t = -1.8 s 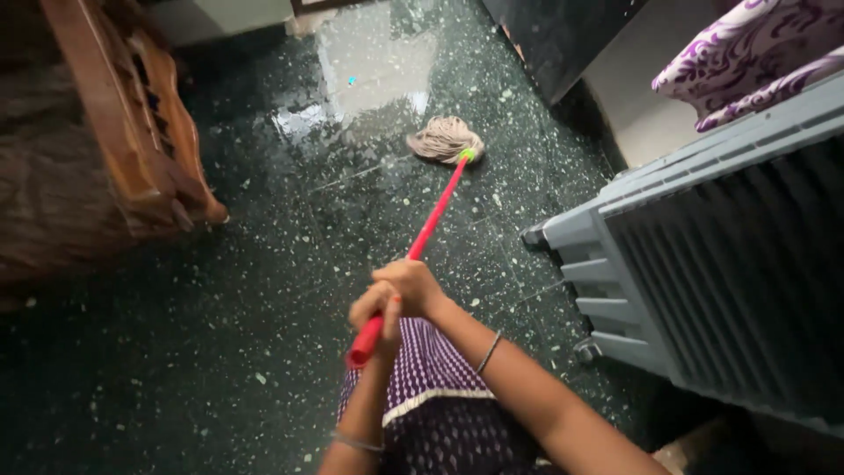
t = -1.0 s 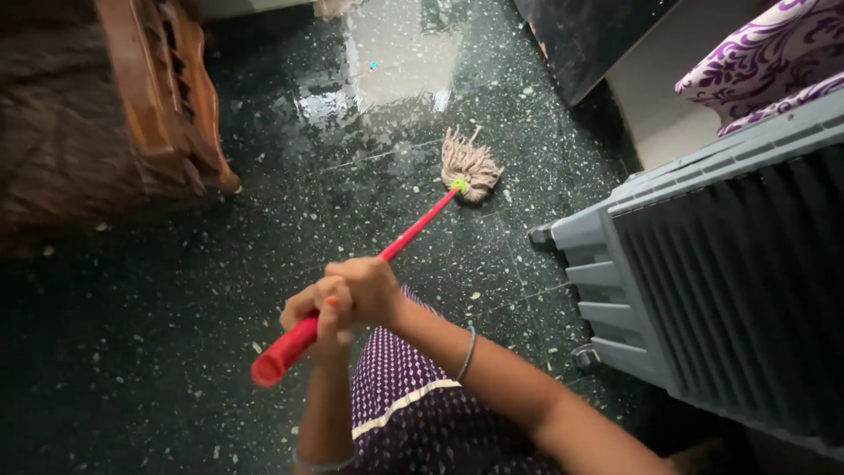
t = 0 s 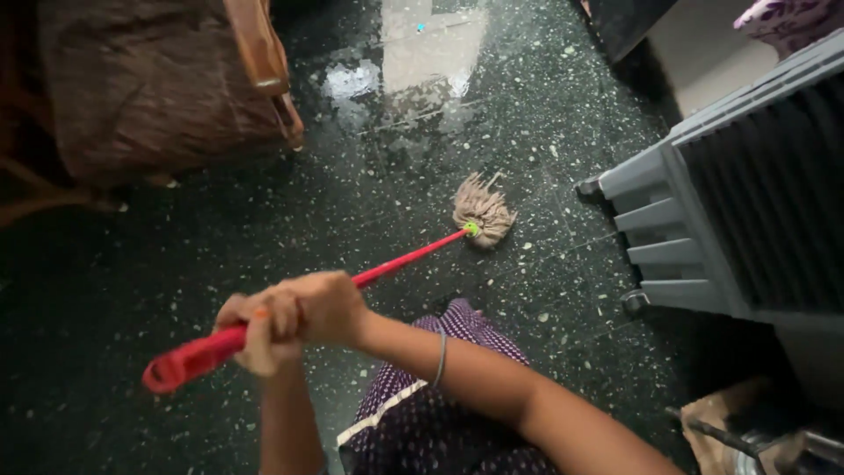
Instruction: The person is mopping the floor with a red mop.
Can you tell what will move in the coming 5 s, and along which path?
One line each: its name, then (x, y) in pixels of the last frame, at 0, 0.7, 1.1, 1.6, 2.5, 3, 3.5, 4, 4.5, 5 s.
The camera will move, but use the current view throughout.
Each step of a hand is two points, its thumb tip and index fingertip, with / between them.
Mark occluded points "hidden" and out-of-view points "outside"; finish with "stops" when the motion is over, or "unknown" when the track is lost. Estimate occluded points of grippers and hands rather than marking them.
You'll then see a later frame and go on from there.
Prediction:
red-handled string mop: (389, 267) (460, 242) (470, 248) (514, 292) (554, 293) (575, 302) (492, 276) (544, 337) (571, 455) outside
left hand: (265, 306)/(258, 324) (383, 263)/(382, 276) (415, 276)/(402, 288) (448, 302)/(440, 314) (487, 313)/(465, 315) (522, 314)/(513, 312) (407, 253)/(384, 262) (491, 309)/(470, 312) (504, 461)/(485, 464) outside
right hand: (268, 314)/(271, 305) (367, 265)/(377, 264) (391, 264)/(407, 275) (422, 294)/(433, 297) (456, 287)/(472, 296) (502, 292)/(511, 297) (389, 252)/(403, 251) (467, 301)/(477, 302) (482, 439)/(494, 443) (617, 458)/(623, 454)

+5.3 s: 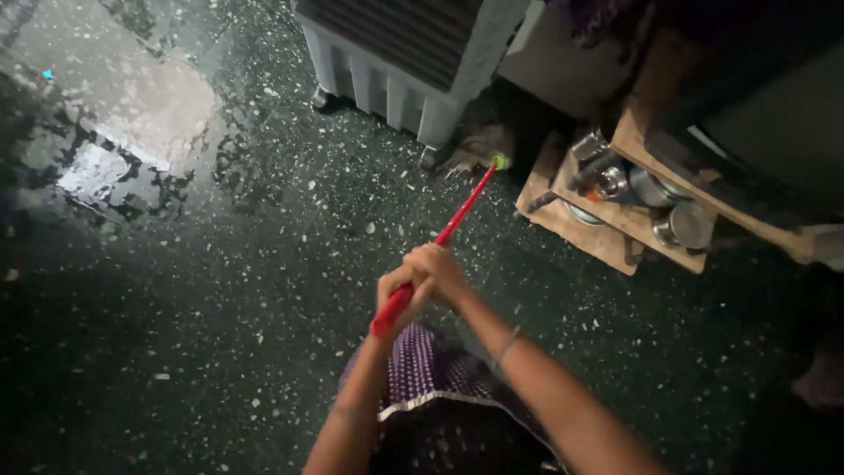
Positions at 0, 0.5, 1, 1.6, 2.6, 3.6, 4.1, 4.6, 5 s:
red-handled string mop: (454, 223) (491, 198) (530, 201) (556, 191) (459, 440) (555, 402) outside (635, 434) outside
left hand: (430, 283)/(419, 288) (501, 257)/(489, 276) (507, 262)/(509, 273) (528, 217)/(527, 230) outside (508, 457)/(506, 459) outside (565, 452)/(560, 468) outside
right hand: (404, 273)/(408, 268) (447, 254)/(453, 247) (483, 273)/(494, 264) (506, 220)/(510, 218) outside (489, 449)/(498, 441) outside (563, 466)/(569, 461) outside

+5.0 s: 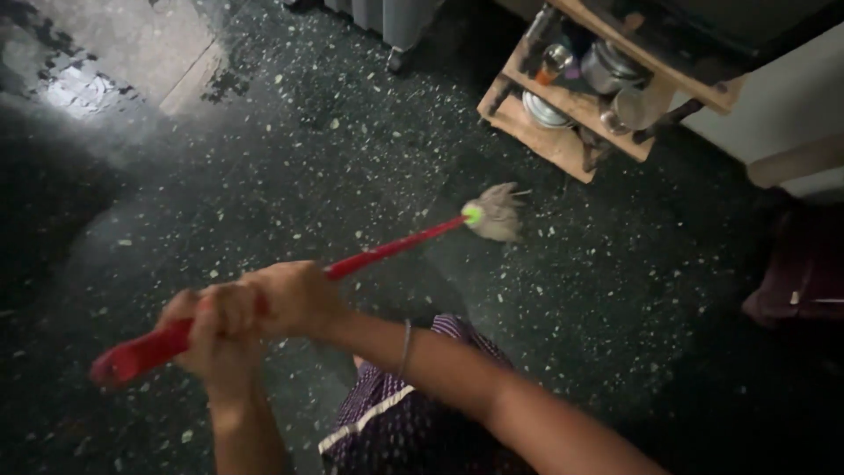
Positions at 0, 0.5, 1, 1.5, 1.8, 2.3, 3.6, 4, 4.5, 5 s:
red-handled string mop: (363, 260) (390, 226) (350, 273) (534, 248) (557, 266) (614, 258) (687, 241) (737, 347) (785, 290) (781, 215)
left hand: (220, 300)/(210, 331) (336, 266)/(335, 276) (221, 266)/(213, 295) (478, 254)/(474, 261) (504, 281)/(497, 285) (577, 297)/(564, 307) (654, 279)/(648, 287) (727, 412)/(720, 429) (791, 351)/(781, 362) (768, 261)/(765, 265)
right hand: (237, 304)/(251, 293) (316, 270)/(327, 262) (243, 295)/(256, 285) (463, 254)/(454, 256) (484, 274)/(494, 277) (548, 264)/(555, 268) (623, 276)/(631, 273) (657, 398)/(653, 381) (741, 342)/(744, 335) (743, 256)/(748, 253)

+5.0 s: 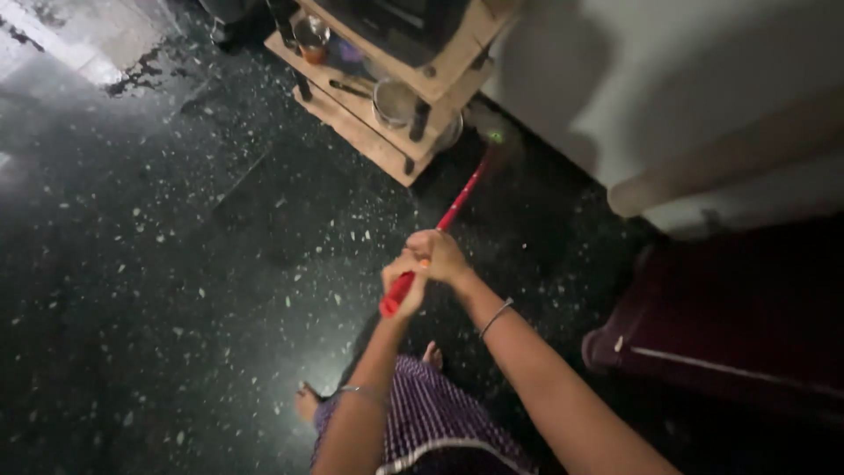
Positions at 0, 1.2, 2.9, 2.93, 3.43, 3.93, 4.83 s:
red-handled string mop: (451, 214) (537, 250) (560, 244) (567, 244) (478, 187) (458, 162) (440, 122)
left hand: (424, 266)/(423, 271) (504, 264)/(502, 265) (510, 232)/(509, 239) (515, 241)/(514, 246) (400, 171)/(401, 168) (378, 169)/(369, 167) (353, 125)/(341, 130)
right hand: (404, 258)/(417, 256) (477, 260)/(480, 258) (486, 224)/(493, 238) (494, 229)/(501, 244) (387, 164)/(403, 170) (366, 145)/(392, 137) (346, 111)/(365, 128)

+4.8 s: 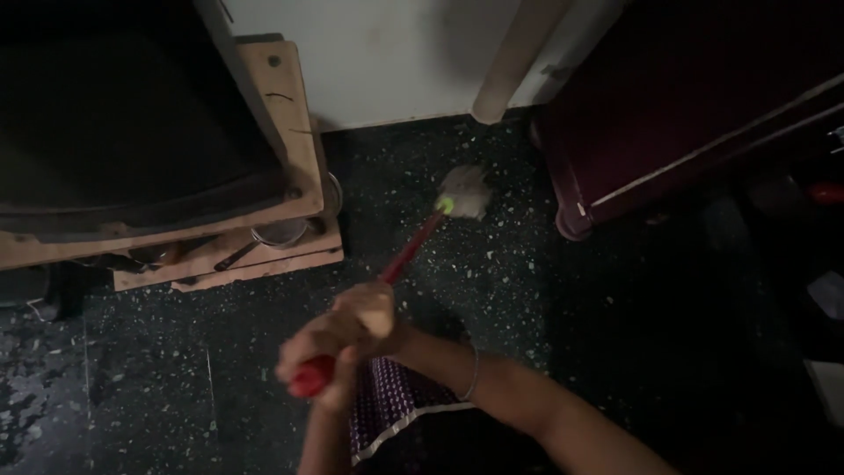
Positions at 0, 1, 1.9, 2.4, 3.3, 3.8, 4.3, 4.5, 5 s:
red-handled string mop: (398, 265) (466, 257) (382, 349) (490, 345) outside (287, 471) outside outside outside
left hand: (351, 348)/(343, 359) (421, 284)/(411, 290) (266, 362)/(261, 386) (431, 371)/(430, 380) outside outside outside outside outside
right hand: (327, 338)/(345, 324) (396, 285)/(410, 288) (279, 368)/(283, 348) (415, 376)/(420, 363) outside outside outside outside outside

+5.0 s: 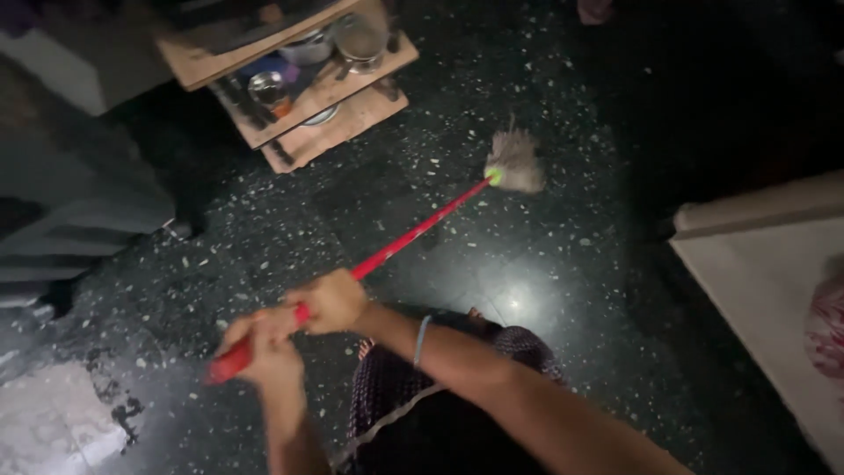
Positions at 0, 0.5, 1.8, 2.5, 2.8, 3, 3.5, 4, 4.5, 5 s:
red-handled string mop: (389, 251) (270, 308) (252, 310) (428, 187) (488, 155) (520, 117) (563, 66) (592, 61) (633, 47) (696, 48)
left hand: (274, 322)/(276, 325) (121, 459)/(123, 462) unknown
right hand: (296, 321)/(294, 304) (175, 435)/(148, 413) (157, 432)/(135, 417) (365, 260)/(362, 237) (423, 213)/(422, 194) (467, 176)/(463, 166) (496, 117)/(488, 95) (518, 117)/(518, 103) (556, 90)/(549, 66) (637, 96)/(636, 86)

